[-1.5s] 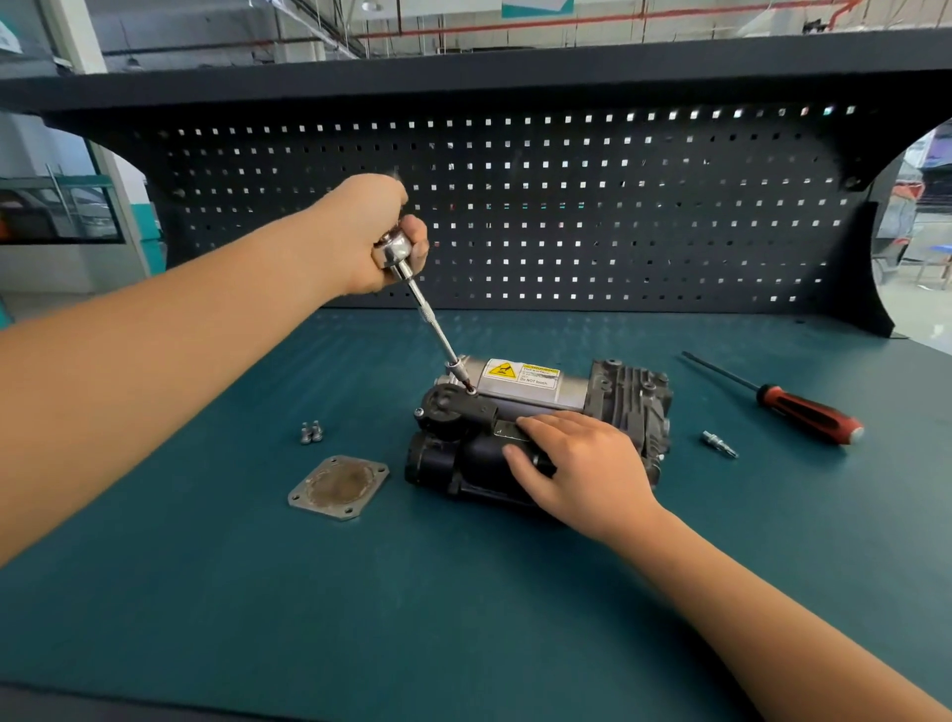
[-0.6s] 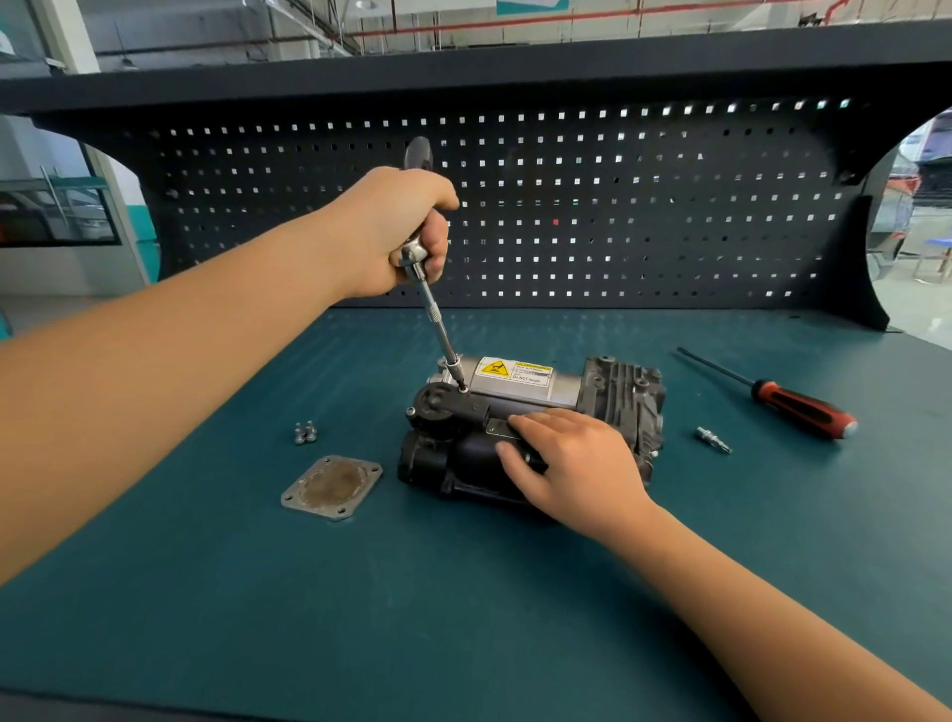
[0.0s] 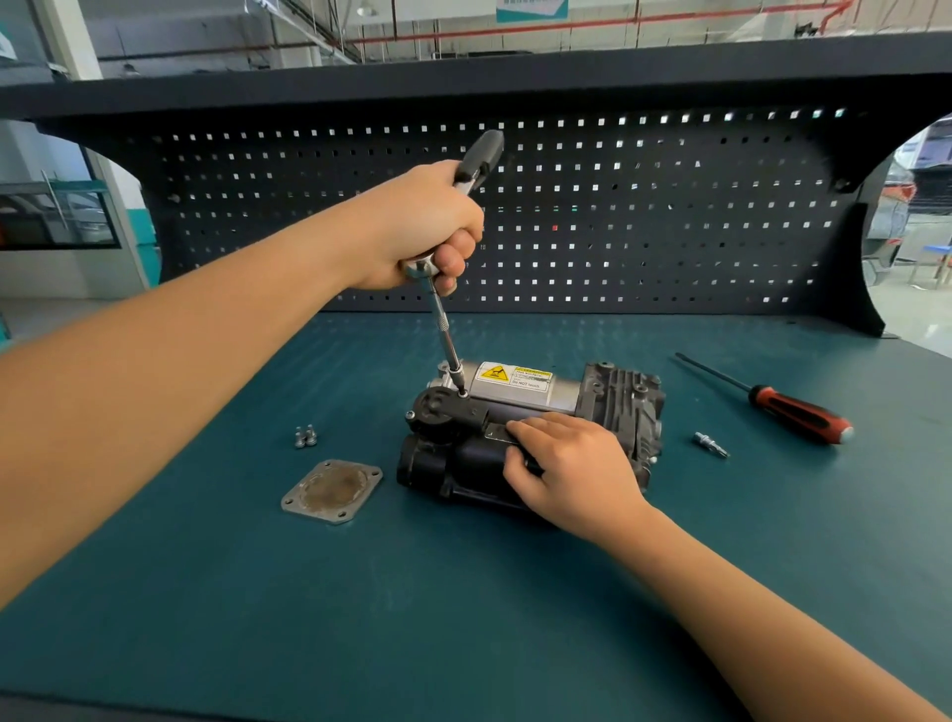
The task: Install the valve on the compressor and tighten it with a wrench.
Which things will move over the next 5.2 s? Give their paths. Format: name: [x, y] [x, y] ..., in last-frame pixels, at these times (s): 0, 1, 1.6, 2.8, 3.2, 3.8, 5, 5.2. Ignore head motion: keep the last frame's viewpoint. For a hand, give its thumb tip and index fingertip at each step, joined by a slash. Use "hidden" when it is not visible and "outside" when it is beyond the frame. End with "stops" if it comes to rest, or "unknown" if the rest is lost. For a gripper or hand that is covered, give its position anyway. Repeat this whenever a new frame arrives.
ratchet wrench with extension: [424, 266] [400, 265] [430, 266] [419, 267] [429, 284] [450, 273] [435, 268] [442, 260]
left hand: [471, 231]/[486, 204] [427, 218]/[435, 232] [463, 219]/[459, 202] [483, 213]/[480, 203] [461, 214]/[450, 202] [487, 227]/[488, 203] [494, 235]/[526, 213] [514, 240]/[556, 222]
right hand: [517, 448]/[518, 441] [513, 452]/[515, 436] [514, 455]/[515, 440] [517, 453]/[514, 441] [516, 456]/[515, 449] [512, 453]/[519, 449] [496, 452]/[523, 449] [495, 445]/[517, 445]

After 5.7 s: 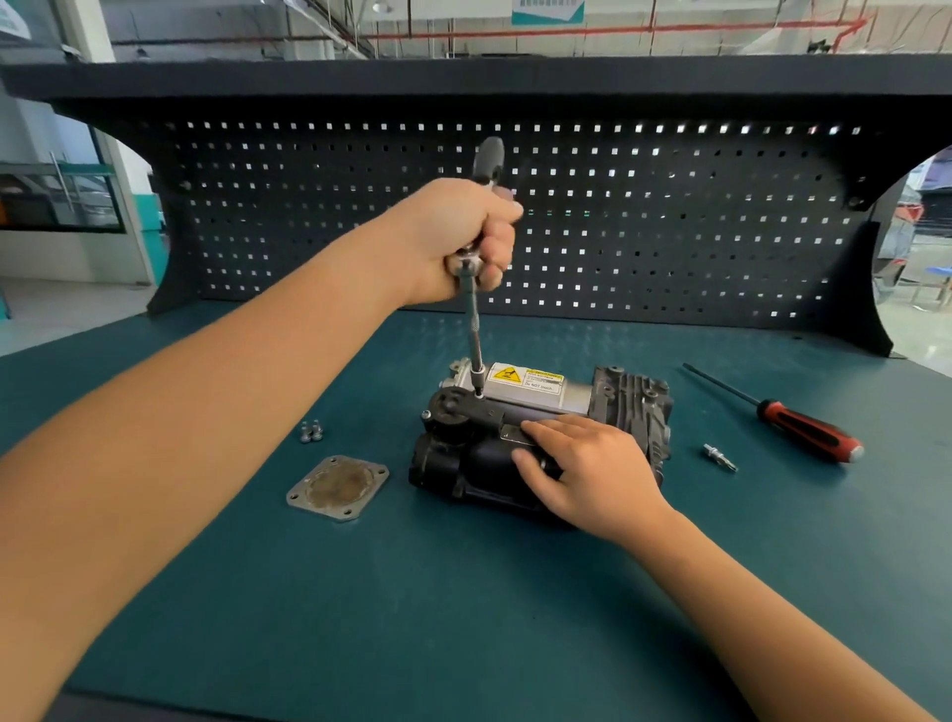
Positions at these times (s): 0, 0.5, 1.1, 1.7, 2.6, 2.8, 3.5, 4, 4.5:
ratchet wrench with extension: [469, 262] [467, 262] [510, 268] [489, 266] [457, 256] [473, 286] [436, 276] [354, 214] [328, 311]
left hand: [507, 217]/[503, 203] [549, 256]/[601, 237] [543, 234]/[554, 218] [539, 213]/[540, 201] [502, 205]/[496, 196] [540, 239]/[567, 213] [504, 218]/[519, 196] [349, 100]/[365, 113] [287, 223]/[317, 221]
right hand: [519, 455]/[529, 436] [517, 456]/[529, 438] [537, 452]/[534, 434] [535, 447]/[530, 431] [477, 477]/[515, 414] [478, 477]/[519, 419] [476, 477]/[517, 418] [489, 482]/[524, 415] [486, 474]/[516, 399]

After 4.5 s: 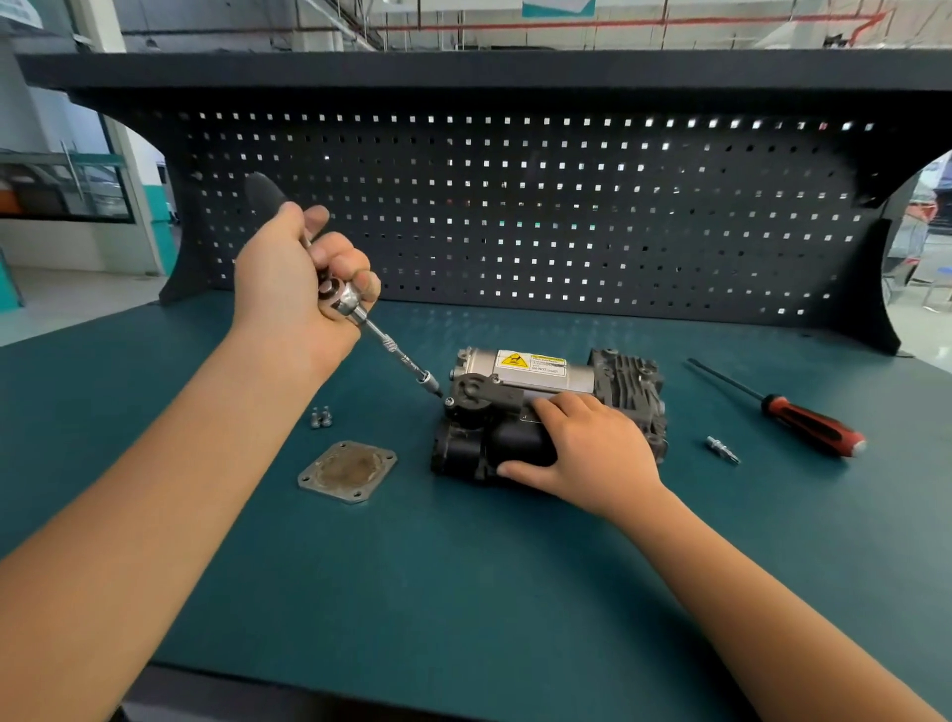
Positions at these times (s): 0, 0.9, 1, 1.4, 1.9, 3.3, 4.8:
ratchet wrench with extension: [342, 298] [351, 296] [357, 290] [347, 288] [396, 266] [434, 294] [361, 279]
left hand: [304, 211]/[333, 209] [319, 209]/[346, 211] [322, 209]/[349, 211] [327, 231]/[335, 232] [392, 193]/[402, 201] [448, 221]/[444, 193] [379, 202]/[401, 227]

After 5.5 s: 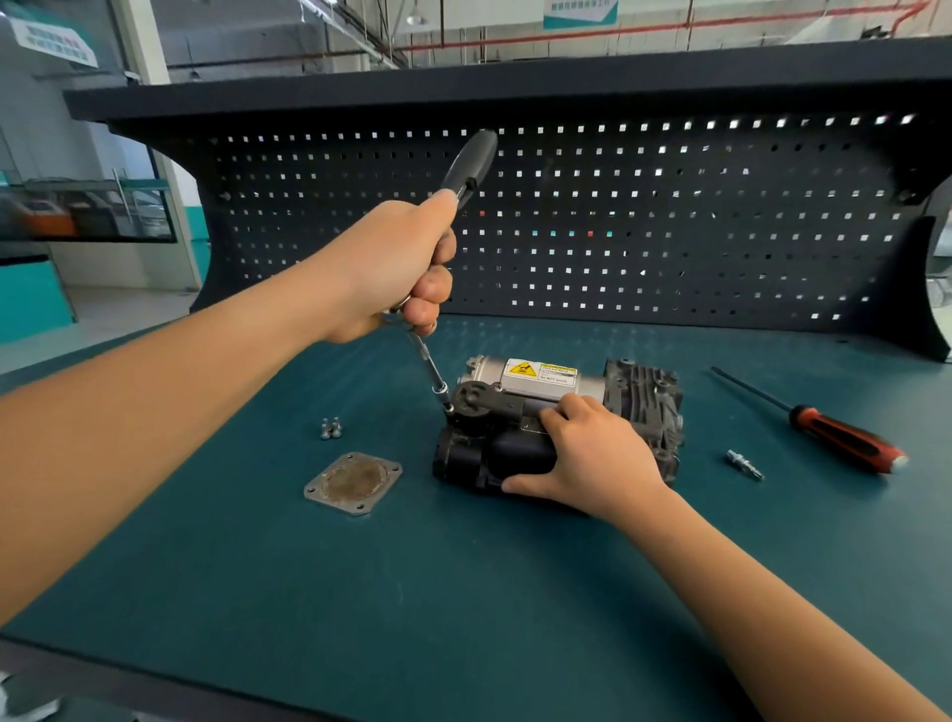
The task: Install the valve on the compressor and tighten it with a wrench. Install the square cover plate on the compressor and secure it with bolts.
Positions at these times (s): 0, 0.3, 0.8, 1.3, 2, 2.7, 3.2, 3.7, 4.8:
ratchet wrench with extension: [400, 305] [407, 301] [359, 296] [412, 309] [315, 268] [282, 374] [269, 368] [244, 372] [246, 373]
black and silver compressor: [556, 424] [555, 424] [555, 425] [554, 424] [554, 425] [557, 427] [542, 435] [566, 454] [528, 431]
left hand: [454, 206]/[443, 253] [474, 209]/[455, 256] [377, 201]/[385, 238] [456, 202]/[446, 249] [319, 164]/[328, 199] [300, 384]/[269, 404] [288, 365]/[278, 404] [260, 369]/[257, 411] [265, 365]/[270, 404]
right hand: [493, 478]/[534, 419] [493, 481]/[534, 418] [492, 478]/[529, 410] [494, 479]/[537, 423] [495, 478]/[533, 414] [467, 421]/[522, 373] [478, 431]/[490, 430] [610, 471]/[635, 385] [498, 476]/[496, 376]

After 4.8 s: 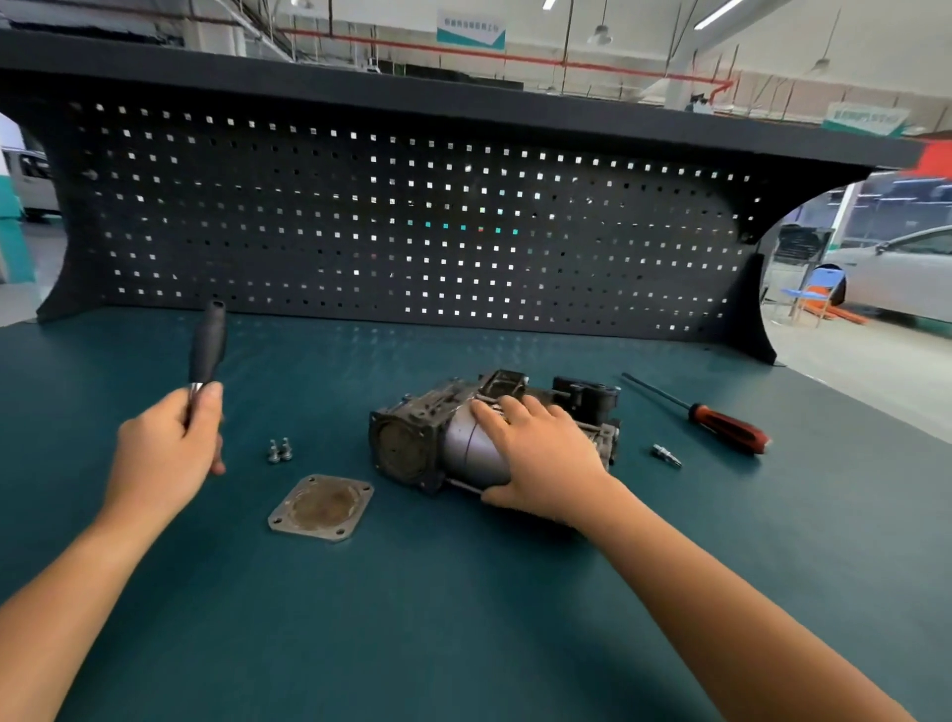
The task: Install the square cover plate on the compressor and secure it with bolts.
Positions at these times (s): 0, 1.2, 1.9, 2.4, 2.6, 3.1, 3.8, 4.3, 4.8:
ratchet wrench with extension: [195, 395] [129, 492] [169, 492] stops
black and silver compressor: [491, 439] [523, 412] stops
square metal cover plate: [321, 506] [316, 507] [429, 485] [458, 444] [466, 437] [456, 445] [443, 435] stops
left hand: [208, 384]/[214, 428] [228, 437]/[206, 451] [403, 482]/[412, 477] [439, 433]/[440, 416] [443, 439]/[439, 386] [437, 465]/[430, 398] [422, 454]/[418, 390] [261, 451]/[269, 434] [274, 443]/[269, 440]
right hand: [475, 485]/[467, 388] [297, 545]/[307, 491] [436, 445]/[451, 452] [459, 495]/[464, 396] [462, 492]/[474, 392] [466, 493]/[463, 398] [451, 484]/[453, 392] stops

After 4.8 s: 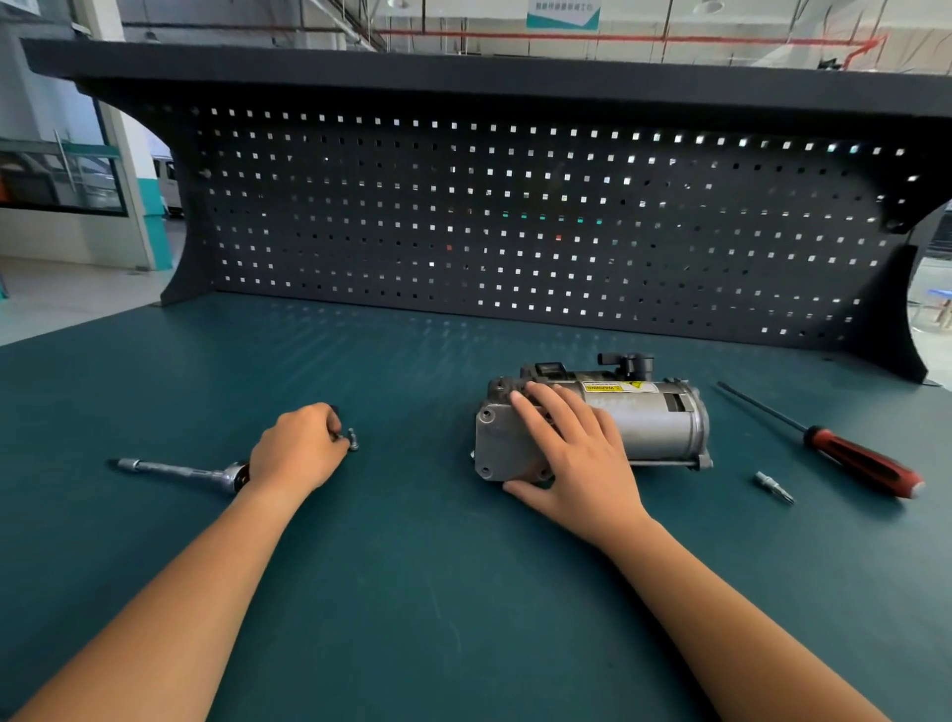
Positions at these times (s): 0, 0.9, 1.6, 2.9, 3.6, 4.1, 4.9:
small silver bolt: [342, 441] [462, 436] [487, 420] stops
left hand: [340, 432]/[336, 428] [461, 449]/[466, 424] [487, 425]/[488, 419] [486, 421]/[486, 412] [487, 416]/[478, 400] [486, 421]/[478, 408] [485, 427]/[483, 411]

